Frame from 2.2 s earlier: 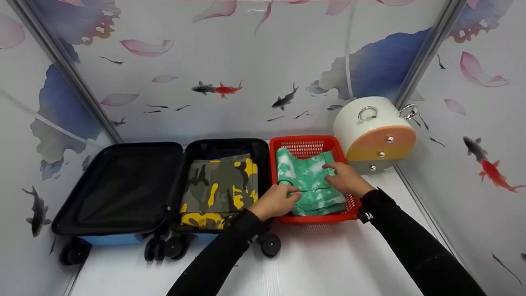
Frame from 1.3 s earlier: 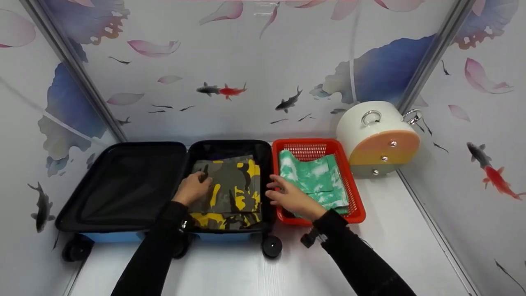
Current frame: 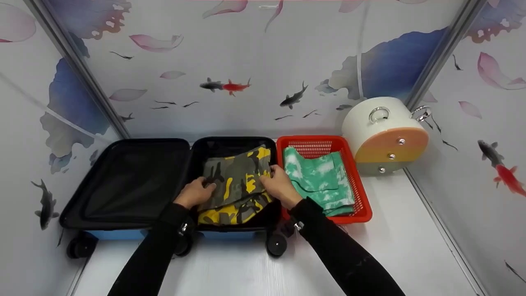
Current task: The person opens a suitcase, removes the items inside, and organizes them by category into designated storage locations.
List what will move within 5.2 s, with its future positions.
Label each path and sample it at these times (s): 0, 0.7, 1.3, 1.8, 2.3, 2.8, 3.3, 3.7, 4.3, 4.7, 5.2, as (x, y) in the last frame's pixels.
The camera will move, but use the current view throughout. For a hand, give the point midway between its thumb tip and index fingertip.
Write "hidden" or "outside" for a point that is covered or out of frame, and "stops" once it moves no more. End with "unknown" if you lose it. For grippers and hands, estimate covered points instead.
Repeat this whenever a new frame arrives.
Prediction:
yellow and gray camouflage garment: (236, 186) (237, 187) (247, 183) (274, 170) (311, 166) (318, 171) (320, 177) stops
left hand: (215, 182) (220, 169) (242, 166) (257, 167) (290, 169) (301, 176) (298, 181) (300, 186) (294, 192) (253, 183) (227, 175)
right hand: (269, 173) (268, 181) (273, 173) (305, 157) (339, 154) (346, 158) (355, 164) (343, 168) (328, 183) (286, 175) (259, 182)

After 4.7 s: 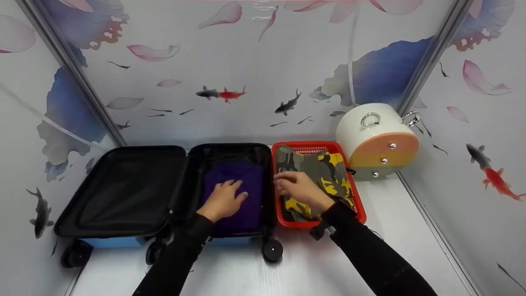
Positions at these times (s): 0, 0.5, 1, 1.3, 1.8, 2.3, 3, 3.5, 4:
purple garment: (235, 196) (226, 197) (226, 196) (226, 195) (230, 194) (244, 179) (305, 170) (316, 174) (318, 180)
left hand: (249, 188) (223, 181) (216, 185) (216, 190) (223, 189) (241, 164) (284, 169) (292, 174) (294, 178)
right hand: (281, 180) (255, 188) (253, 190) (251, 191) (251, 188) (268, 169) (322, 159) (337, 170) (340, 175)

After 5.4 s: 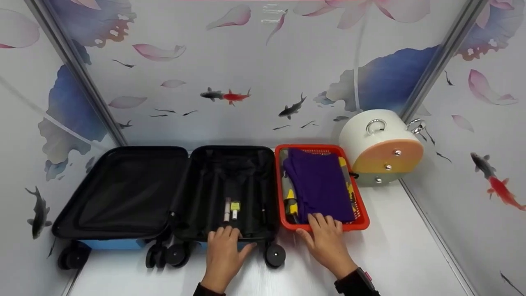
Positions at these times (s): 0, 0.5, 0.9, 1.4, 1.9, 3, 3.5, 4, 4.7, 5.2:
red plastic basket: (321, 187) (318, 176) (317, 168) (315, 164) stops
right hand: (306, 222) (304, 209) (303, 200) (302, 194) (301, 193) (302, 190) (344, 154) (381, 120) (379, 126) (382, 134)

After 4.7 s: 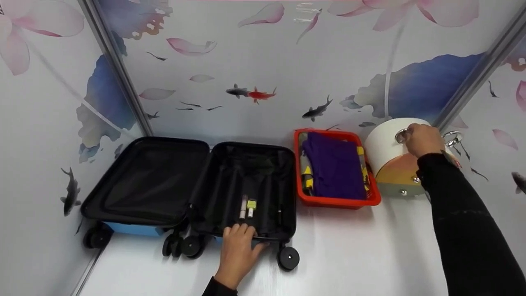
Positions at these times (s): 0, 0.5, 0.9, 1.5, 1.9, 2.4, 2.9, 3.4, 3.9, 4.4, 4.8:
white cosmetic organizer box: (408, 156) (409, 163) (417, 174) (425, 186) (432, 200) (431, 212) (426, 228) (421, 235) (415, 241) (404, 241) (394, 239)
right hand: (410, 136) (413, 145) (419, 154) (422, 169) (425, 175) (426, 180) (425, 187) (414, 190) (405, 190) (393, 191) (384, 189)

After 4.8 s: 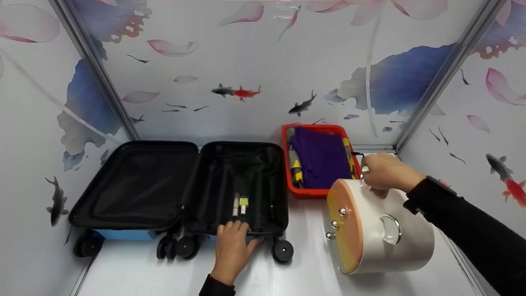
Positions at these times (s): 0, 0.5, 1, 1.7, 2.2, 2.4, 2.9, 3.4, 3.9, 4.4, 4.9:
orange organizer drawer: (348, 215) (348, 215) (348, 215) (351, 220) (348, 222) (344, 224) (337, 225) (344, 225) stops
small yellow bottle with white cap: (243, 205) (243, 205) (243, 205) (243, 205) (243, 205) (243, 205) (243, 205) (243, 205) (243, 205) (264, 197) (288, 188)
left hand: (259, 236) (259, 235) (271, 227) (348, 214) (341, 216) (331, 215) (316, 216) (294, 196) (256, 196) (252, 201) (262, 185)
right hand: (369, 177) (361, 176) (357, 177) (370, 187) stops

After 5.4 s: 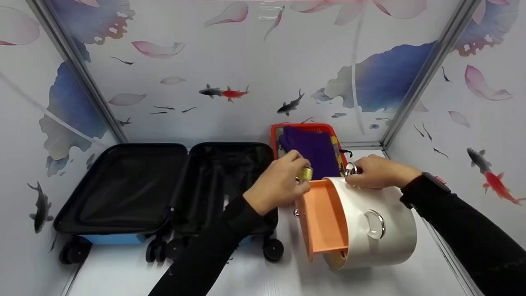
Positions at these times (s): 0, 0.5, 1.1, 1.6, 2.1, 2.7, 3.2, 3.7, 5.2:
orange organizer drawer: (321, 217) (321, 217) (321, 217) (321, 217) (322, 218) (331, 216) (335, 214) stops
yellow organizer drawer: (336, 258) (336, 258) (336, 258) (336, 258) (336, 258) (336, 258) (336, 258) (336, 258) (312, 225)
small yellow bottle with white cap: (305, 174) (327, 210) (321, 221) (324, 215) (324, 215) hidden hidden hidden hidden
left hand: (311, 176) (330, 210) (330, 200) (302, 199) (308, 212) (330, 210) (335, 211) (327, 211) (296, 222)

